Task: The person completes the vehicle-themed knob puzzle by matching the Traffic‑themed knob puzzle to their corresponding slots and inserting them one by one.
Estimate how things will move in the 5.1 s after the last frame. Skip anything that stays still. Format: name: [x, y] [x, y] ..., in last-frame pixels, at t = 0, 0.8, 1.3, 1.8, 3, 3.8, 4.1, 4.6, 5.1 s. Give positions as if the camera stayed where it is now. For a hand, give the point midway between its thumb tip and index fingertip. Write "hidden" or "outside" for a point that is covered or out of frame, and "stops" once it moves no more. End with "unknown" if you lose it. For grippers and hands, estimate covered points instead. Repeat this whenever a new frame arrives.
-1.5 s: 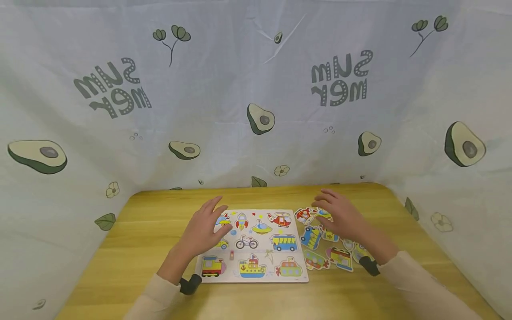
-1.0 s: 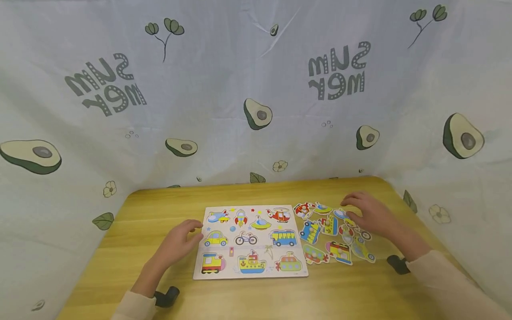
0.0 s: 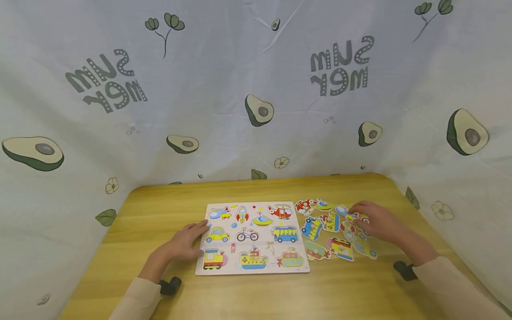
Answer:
red helicopter puzzle piece: [304, 206] [304, 206] [304, 206] [303, 205] [300, 198] [279, 204] [277, 208] stops
right hand: [362, 220] [345, 211] [317, 204] [313, 203] [310, 198] [291, 202] [287, 208] [286, 210] [287, 213]

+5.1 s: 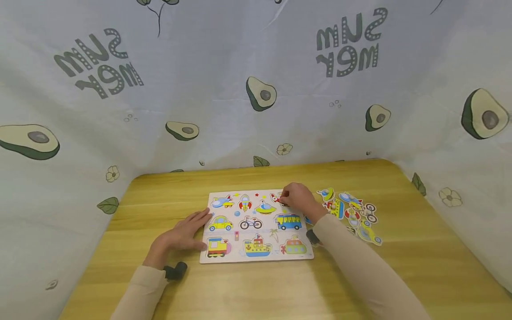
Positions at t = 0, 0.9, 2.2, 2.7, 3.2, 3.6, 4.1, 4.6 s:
blue and yellow airplane puzzle piece: [350, 199] hidden [348, 199] [348, 194] [342, 185] [322, 180] [290, 180] [266, 189]
right hand: [291, 202] [345, 187] [361, 200] [362, 195] [355, 185] [334, 179] [300, 180] [276, 189]

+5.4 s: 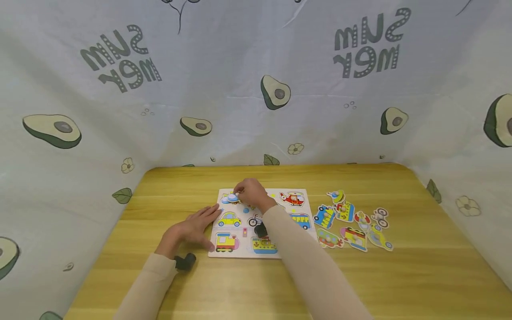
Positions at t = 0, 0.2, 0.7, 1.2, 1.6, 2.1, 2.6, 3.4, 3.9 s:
yellow and blue flying saucer puzzle piece: [337, 196] [337, 196] [337, 196] [337, 196] [337, 196] [337, 196] [337, 196] [336, 196] [330, 184]
right hand: [246, 196] [242, 196] [239, 198] [236, 197] [270, 196] [351, 193] [350, 200] [347, 197] [340, 184]

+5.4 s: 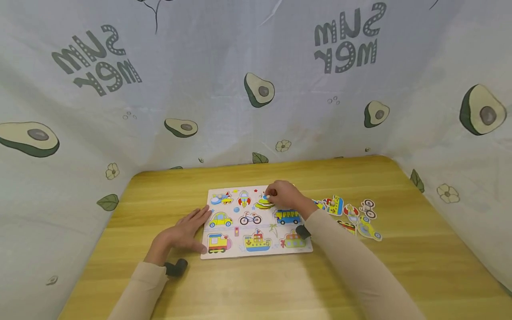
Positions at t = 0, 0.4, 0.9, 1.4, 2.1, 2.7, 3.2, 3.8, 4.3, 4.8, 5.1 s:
right hand: [276, 199] [274, 202] [273, 205] [276, 200] [342, 194] [373, 204] [366, 212] [372, 210] stops

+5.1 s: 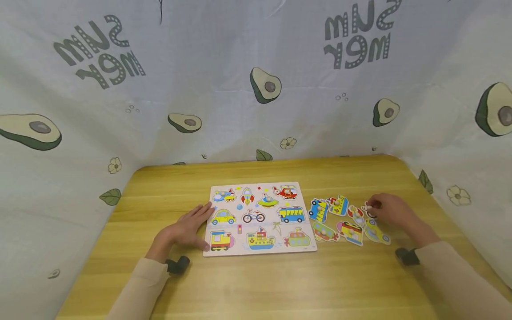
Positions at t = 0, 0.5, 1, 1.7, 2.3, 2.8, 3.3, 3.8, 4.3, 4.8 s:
bicycle puzzle piece: [371, 210] [375, 212] [371, 201] [293, 191] [262, 200] [256, 211] [254, 218] stops
right hand: [380, 210] [382, 212] [381, 201] [304, 193] [271, 203] [263, 213] [262, 218] stops

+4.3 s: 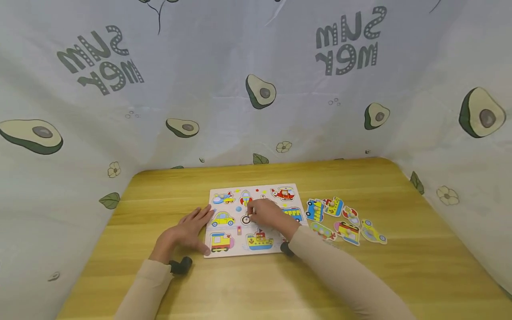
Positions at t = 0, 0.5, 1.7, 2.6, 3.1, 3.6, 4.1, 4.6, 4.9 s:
right hand: [259, 220] [257, 219] [341, 177] [364, 205] [384, 232] [381, 236] [381, 234] [381, 232] [381, 230]

